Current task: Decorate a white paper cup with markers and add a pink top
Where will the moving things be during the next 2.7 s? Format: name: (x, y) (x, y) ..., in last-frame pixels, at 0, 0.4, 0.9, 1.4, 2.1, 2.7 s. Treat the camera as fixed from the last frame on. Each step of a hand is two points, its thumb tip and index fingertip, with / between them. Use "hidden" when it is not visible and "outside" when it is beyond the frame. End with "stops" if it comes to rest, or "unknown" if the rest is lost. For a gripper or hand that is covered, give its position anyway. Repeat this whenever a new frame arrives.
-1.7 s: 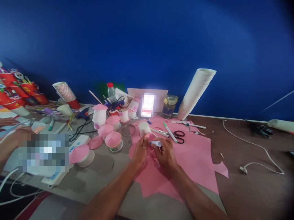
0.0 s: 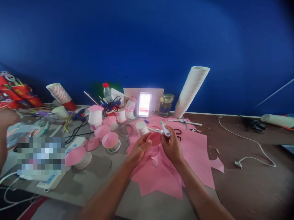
white glue tube: (166, 130) (166, 132) (151, 146) (155, 142) stops
pink paper cone top: (154, 139) (150, 142) (146, 139) stops
left hand: (152, 140)/(153, 132) (150, 137)/(151, 136) (146, 137)/(146, 141) (145, 135)/(147, 136) (145, 134)/(145, 137) (146, 134)/(148, 133)
right hand: (162, 136)/(163, 127) (162, 136)/(162, 129) (149, 147)/(146, 142) (153, 142)/(152, 137) (152, 141)/(151, 138) (152, 141)/(151, 140)

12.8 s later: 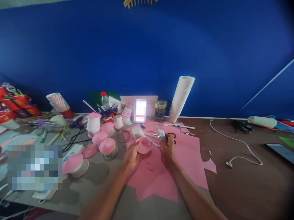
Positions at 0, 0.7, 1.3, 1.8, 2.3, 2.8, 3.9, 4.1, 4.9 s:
white glue tube: (162, 133) (157, 137) (154, 135) stops
pink paper cone top: (143, 145) (140, 144) (140, 144) (144, 146) (150, 144) (155, 139) (149, 138) (148, 141) (152, 138)
white paper cup: (137, 133) (137, 133) (137, 133) (137, 133) (137, 133) (138, 134) (147, 146) (147, 148) (150, 147)
left hand: (142, 141)/(144, 140) (138, 139)/(140, 138) (139, 139)/(140, 137) (143, 142)/(147, 140) (152, 153)/(152, 141) (138, 137)/(130, 129) (148, 154)/(146, 143) (149, 153)/(148, 144) (150, 156)/(148, 142)
right hand: (162, 138)/(162, 135) (159, 141)/(157, 140) (163, 139)/(162, 135) (151, 144)/(151, 147) (156, 140)/(157, 143) (159, 136)/(159, 140) (157, 141)/(155, 140) (155, 143)/(153, 142) (161, 137)/(159, 138)

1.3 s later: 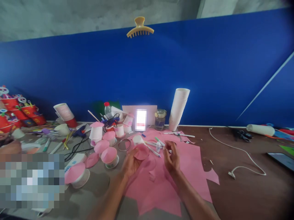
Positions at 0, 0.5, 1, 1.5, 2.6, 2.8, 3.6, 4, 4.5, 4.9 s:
pink paper cone top: (141, 152) (145, 155) (151, 152) (156, 148) (150, 147) (149, 150) (153, 146) (151, 146) (146, 152) (147, 152)
white paper cup: (138, 141) (138, 141) (138, 141) (139, 143) (149, 155) (148, 156) (151, 156) (152, 156) (147, 160) (148, 160)
left hand: (140, 147)/(142, 145) (145, 150)/(148, 148) (153, 162)/(153, 150) (139, 146)/(131, 138) (149, 163)/(147, 152) (150, 162)/(149, 153) (151, 165)/(149, 150) (152, 166)/(150, 151) (151, 160)/(147, 148) unknown
right hand: (164, 147)/(162, 144) (152, 152)/(152, 156) (157, 148)/(158, 152) (159, 144)/(160, 148) (158, 149)/(155, 149) (156, 151)/(154, 151) (161, 145)/(160, 146) (159, 147)/(157, 147) (153, 155)/(150, 156) (153, 160)/(151, 158)

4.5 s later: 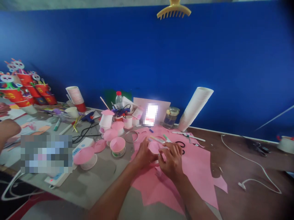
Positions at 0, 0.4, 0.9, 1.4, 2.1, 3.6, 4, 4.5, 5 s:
white paper cup: (154, 155) (155, 156) (156, 156) hidden hidden hidden hidden (157, 162) (157, 161)
right hand: (163, 151)/(160, 152) (162, 156)/(161, 154) (156, 153)/(156, 139) (155, 155)/(153, 143) (157, 151)/(156, 142) (154, 153)/(153, 145) (158, 148)/(155, 147) (164, 145)/(159, 142) (157, 153)/(155, 143)

